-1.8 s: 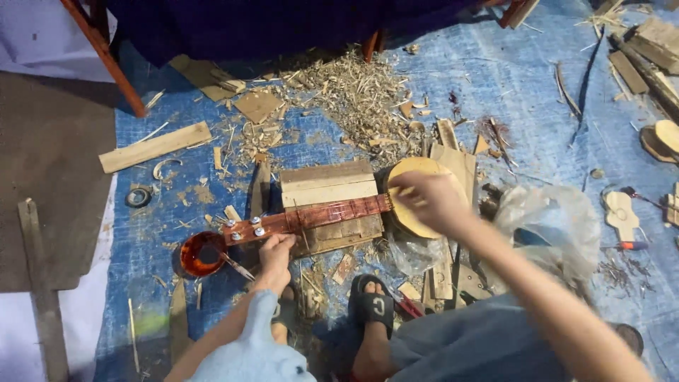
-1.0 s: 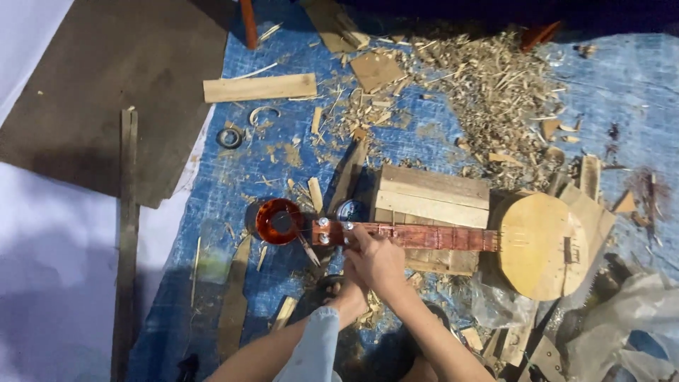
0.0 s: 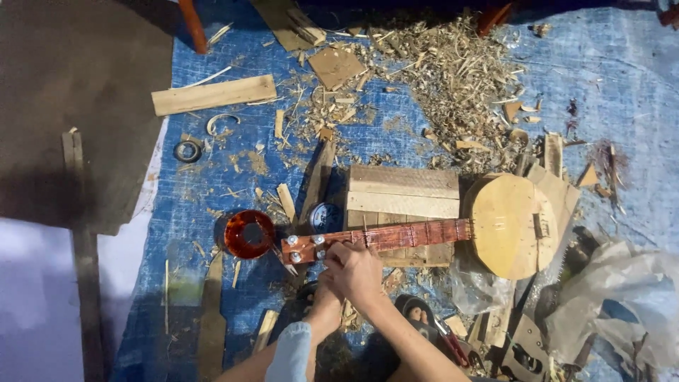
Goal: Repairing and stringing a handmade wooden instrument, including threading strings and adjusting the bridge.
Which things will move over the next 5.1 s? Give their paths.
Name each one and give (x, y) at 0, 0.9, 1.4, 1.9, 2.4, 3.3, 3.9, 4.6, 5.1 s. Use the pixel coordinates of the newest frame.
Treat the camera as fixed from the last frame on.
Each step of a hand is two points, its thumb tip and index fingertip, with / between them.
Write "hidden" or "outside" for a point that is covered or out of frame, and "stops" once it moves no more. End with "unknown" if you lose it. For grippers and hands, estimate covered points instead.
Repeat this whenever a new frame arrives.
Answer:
thin instrument string: (337, 253) (323, 240) (328, 239) (341, 230) (350, 229) (342, 227) (334, 224) stops
left hand: (365, 286)/(370, 274) (295, 221)/(295, 209) (317, 238)/(323, 235) (312, 237)/(316, 232) (310, 237)/(317, 236) (311, 238)/(315, 236) (313, 235)/(317, 234) (314, 241)/(318, 235) (318, 231)/(321, 230)
right hand: (328, 265)/(333, 262) (324, 253)/(328, 253) (322, 250)/(328, 256) (365, 237)/(369, 230) (394, 230)/(384, 223) (363, 235)/(352, 224) (338, 239)/(339, 224) (342, 230)/(347, 218) (339, 236)/(343, 224)

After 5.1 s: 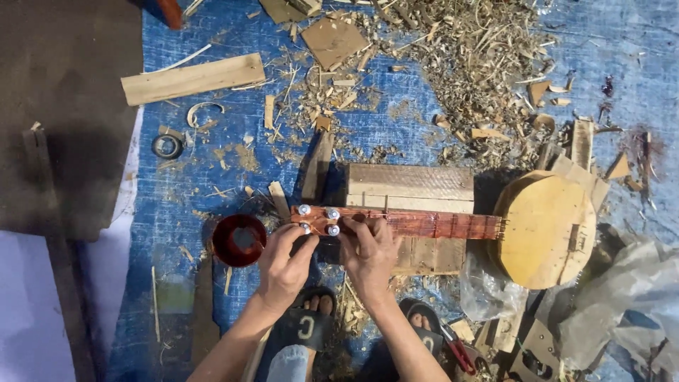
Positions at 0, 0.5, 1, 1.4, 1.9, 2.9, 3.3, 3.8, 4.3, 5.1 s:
thin instrument string: (335, 224) (336, 223) (337, 222) (336, 224) (323, 235) (326, 241) (328, 235) (333, 228) (336, 221) (338, 218)
left hand: (315, 236)/(318, 236) (312, 242)/(317, 238) (313, 240)/(319, 237) (319, 237)/(322, 238) (313, 241)/(319, 235) (317, 242)/(321, 238) (311, 224)/(309, 219) (316, 233)/(316, 220) (321, 228)/(324, 227) (316, 223)/(319, 222)
right hand: (339, 235)/(344, 223) (339, 232)/(344, 216) (340, 233)/(348, 211) (345, 236)/(349, 216) (324, 257)/(328, 243) (338, 246)/(337, 236) (344, 247)/(342, 239) (337, 236)/(342, 231) (342, 227)/(340, 222) (349, 223)/(346, 220)

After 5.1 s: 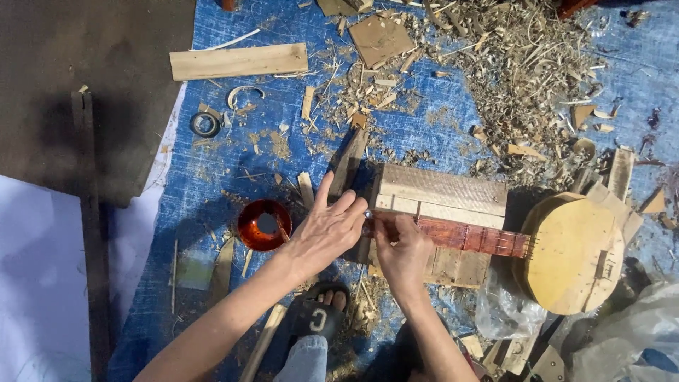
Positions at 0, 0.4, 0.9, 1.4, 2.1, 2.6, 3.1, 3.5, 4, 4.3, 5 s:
thin instrument string: (369, 216) (365, 216) (358, 212) (353, 218) (346, 215) (312, 208) (314, 212) (310, 214) (312, 205) (313, 208) (356, 199)
left hand: (346, 219)/(350, 218) (352, 214)/(349, 222) (350, 213)/(345, 217) (344, 222)/(346, 220) (342, 218)/(340, 223) (293, 205)/(294, 211) (294, 214)/(296, 222) (289, 216)/(289, 221) (293, 213)/(290, 220) (310, 207)/(307, 213) (351, 211)/(346, 206)
right hand: (380, 223)/(378, 220) (369, 225)/(365, 222) (363, 223)/(361, 223) (361, 223)/(361, 222) (359, 224)/(357, 224) (355, 241)/(368, 222) (360, 226)/(361, 221) (359, 224)/(361, 221) (332, 221)/(334, 207) (311, 217)/(311, 213) (369, 182)/(369, 178)

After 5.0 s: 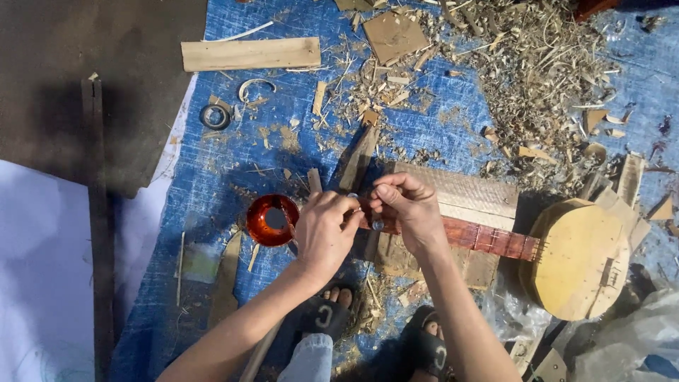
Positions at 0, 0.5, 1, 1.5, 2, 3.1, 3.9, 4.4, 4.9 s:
handmade wooden lute with red neck and yellow body: (492, 241) (492, 241) (491, 241) (491, 240) (489, 240) (491, 240) (494, 243) (511, 241) (499, 245)
right hand: (379, 185)/(380, 182) (362, 220)/(364, 220) (371, 215)/(375, 221) (369, 218)/(366, 224) (361, 220)/(363, 215) (366, 209)/(369, 203) (381, 205)/(381, 207) (363, 212)/(362, 213) (370, 206)/(368, 208)

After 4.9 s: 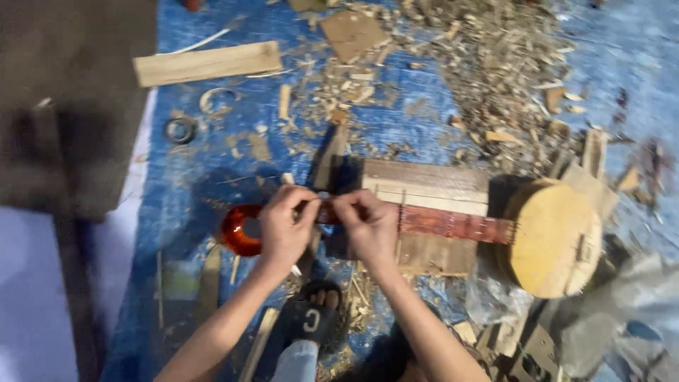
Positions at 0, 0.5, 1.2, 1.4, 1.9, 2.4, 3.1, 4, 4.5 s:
thin instrument string: (324, 201) (332, 208) (329, 231) (331, 229) (327, 221) stops
left hand: (319, 201)/(317, 201) (312, 203)/(312, 209) (306, 237)/(319, 231) (311, 236)/(320, 235) (319, 236)/(321, 233) stops
right hand: (334, 203)/(332, 205) (345, 207)/(349, 210) (339, 242)/(339, 237) (341, 233)/(340, 228) (334, 220)/(335, 220) (338, 221)/(336, 224) (336, 228)/(331, 223) (336, 214)/(337, 214) (341, 217)/(337, 222)

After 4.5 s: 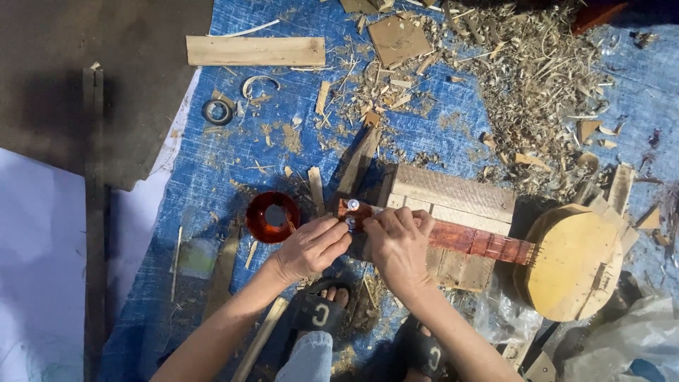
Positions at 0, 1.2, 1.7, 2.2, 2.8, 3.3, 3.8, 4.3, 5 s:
thin instrument string: (359, 220) (357, 219) (358, 219) (357, 218) (359, 219) (357, 218) (357, 217) (337, 207) (339, 194)
right hand: (372, 222)/(367, 227) (375, 223)/(365, 221) (376, 224)/(367, 226) (372, 223)/(368, 226) (364, 224)/(374, 227) (367, 222)/(369, 226) (372, 219)/(366, 222) (336, 194)/(338, 195) (333, 171)/(334, 169)

